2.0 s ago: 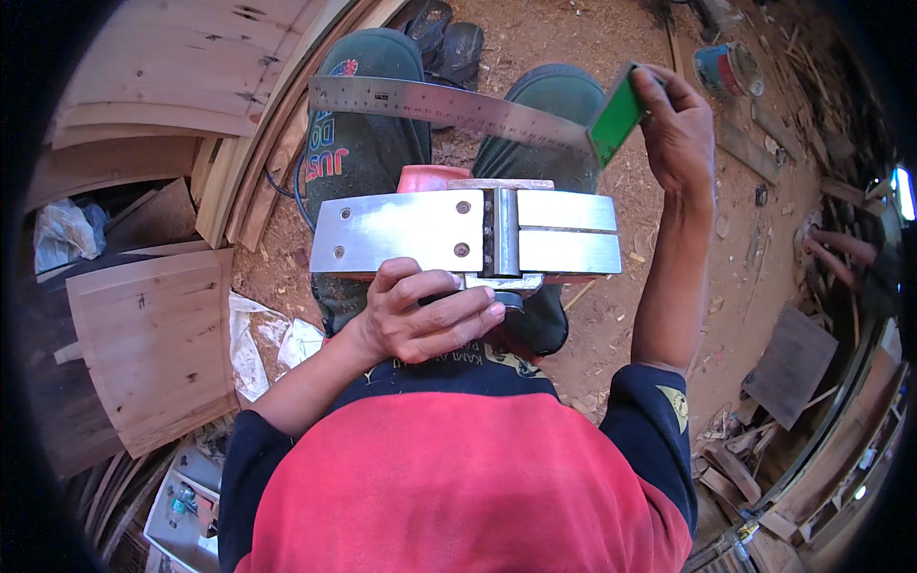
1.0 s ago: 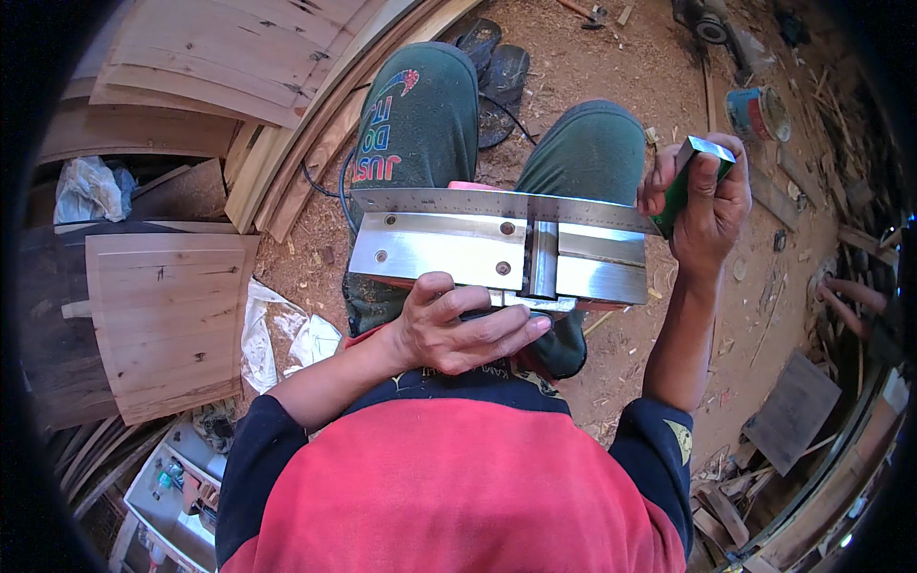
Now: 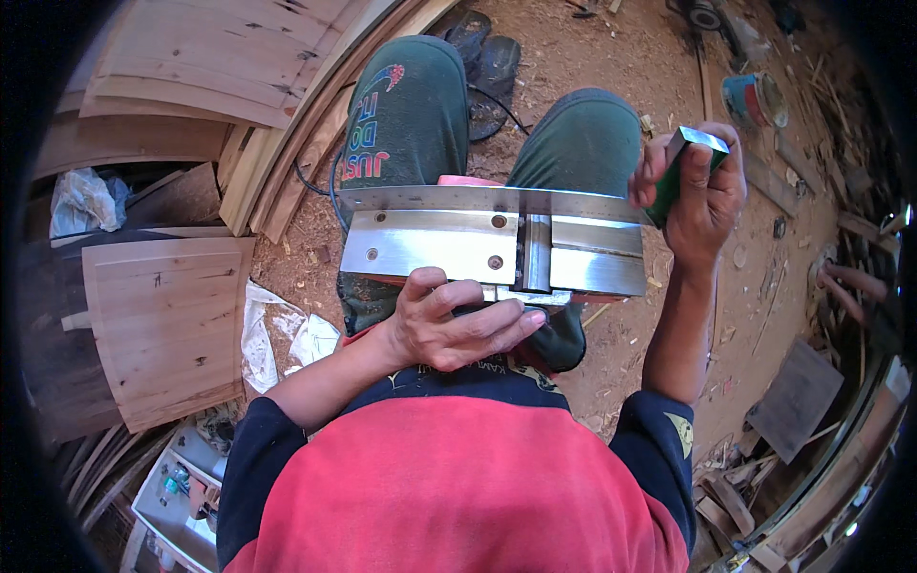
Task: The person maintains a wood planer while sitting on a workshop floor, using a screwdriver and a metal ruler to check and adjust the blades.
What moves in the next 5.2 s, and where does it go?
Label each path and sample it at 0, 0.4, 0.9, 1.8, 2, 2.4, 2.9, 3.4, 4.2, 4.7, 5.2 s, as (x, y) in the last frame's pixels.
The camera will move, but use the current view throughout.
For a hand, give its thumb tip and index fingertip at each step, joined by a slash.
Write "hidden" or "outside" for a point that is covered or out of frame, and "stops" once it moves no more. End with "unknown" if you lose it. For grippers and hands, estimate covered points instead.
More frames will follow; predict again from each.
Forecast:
steel try square with green handle: (509, 201) (508, 201) (511, 202) (508, 202) (510, 203) (510, 203) (512, 204) (513, 203) (511, 200) (502, 117) (505, 119)
right hand: (702, 151)/(685, 133) (700, 155)/(683, 136) (701, 158)/(684, 140) (692, 155)/(681, 141) (692, 155)/(681, 141) (692, 160)/(683, 142) (691, 160)/(683, 144) (693, 162)/(685, 146) (697, 156)/(683, 140) (660, 89)/(649, 88) (564, 225)/(533, 219)

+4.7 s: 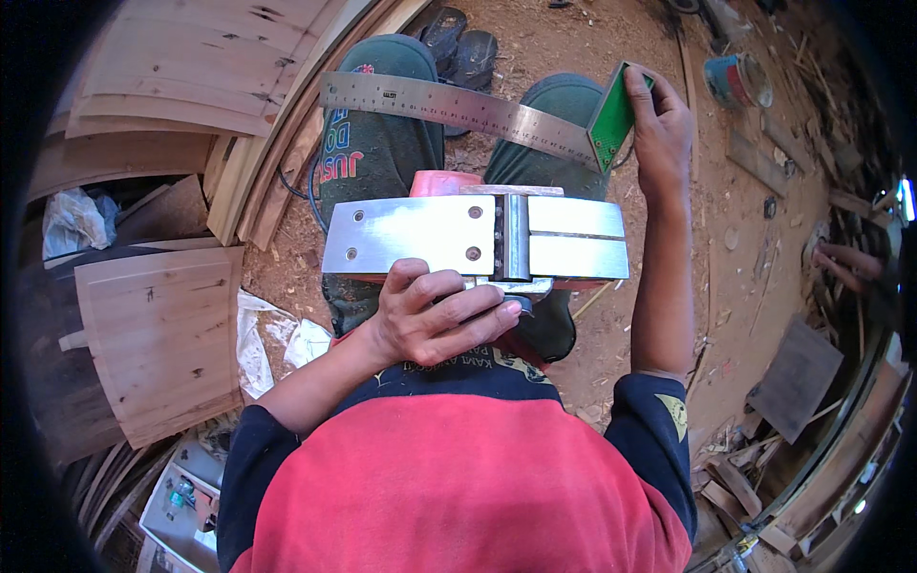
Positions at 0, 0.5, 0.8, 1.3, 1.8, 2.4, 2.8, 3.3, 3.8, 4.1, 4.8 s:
steel try square with green handle: (476, 110) (475, 111) (475, 111) (475, 111) (475, 111) (475, 111) (475, 111) (479, 113) (499, 148) (480, 243) (478, 252)
right hand: (632, 70)/(622, 71) (541, 213)/(509, 208) (535, 207)/(507, 206) (532, 210)/(507, 202) (534, 210)/(506, 200) (521, 211)/(519, 202) (512, 211)/(522, 197) (590, 93)/(614, 72) (776, 155)/(734, 123) (726, 177)/(695, 161) (708, 186)/(682, 180)

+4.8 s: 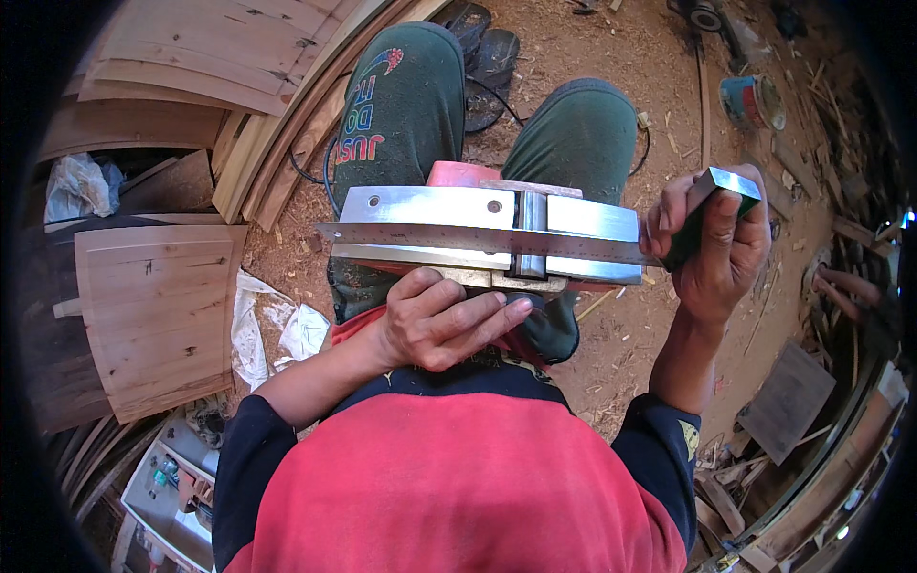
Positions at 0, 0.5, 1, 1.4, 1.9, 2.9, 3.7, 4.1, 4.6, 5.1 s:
right hand: (732, 196)/(706, 189) (733, 211)/(704, 198) (727, 211)/(699, 199) (724, 213)/(696, 199) (719, 210)/(693, 197) (717, 225)/(693, 211) (722, 230)/(697, 213) (717, 231)/(695, 217) (718, 228)/(696, 213) (719, 240)/(695, 216)

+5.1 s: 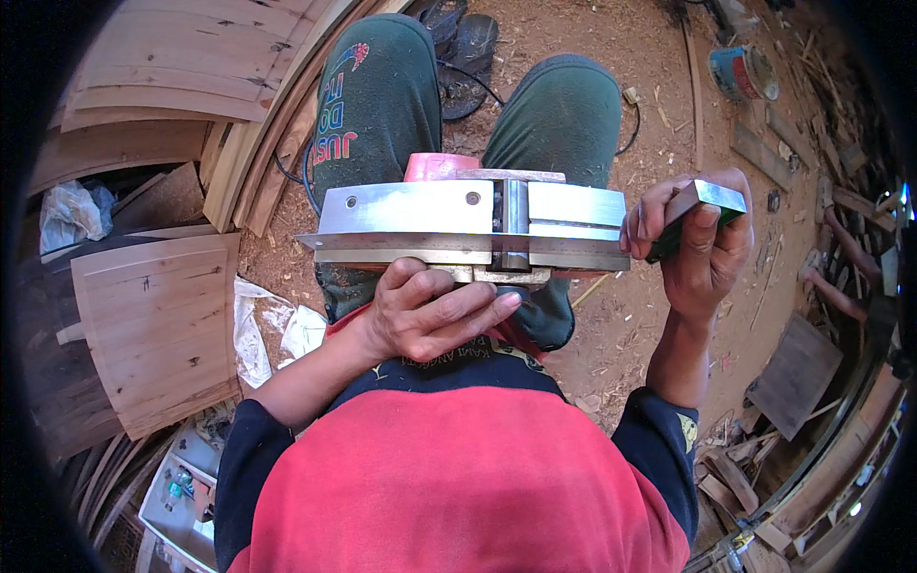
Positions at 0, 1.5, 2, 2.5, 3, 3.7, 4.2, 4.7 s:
steel try square with green handle: (483, 244) (493, 167) (484, 169) stops
right hand: (711, 215)/(684, 191) (711, 116)/(685, 113) (680, 98)/(656, 103) (679, 105)/(656, 106) (679, 108)/(655, 105) stops

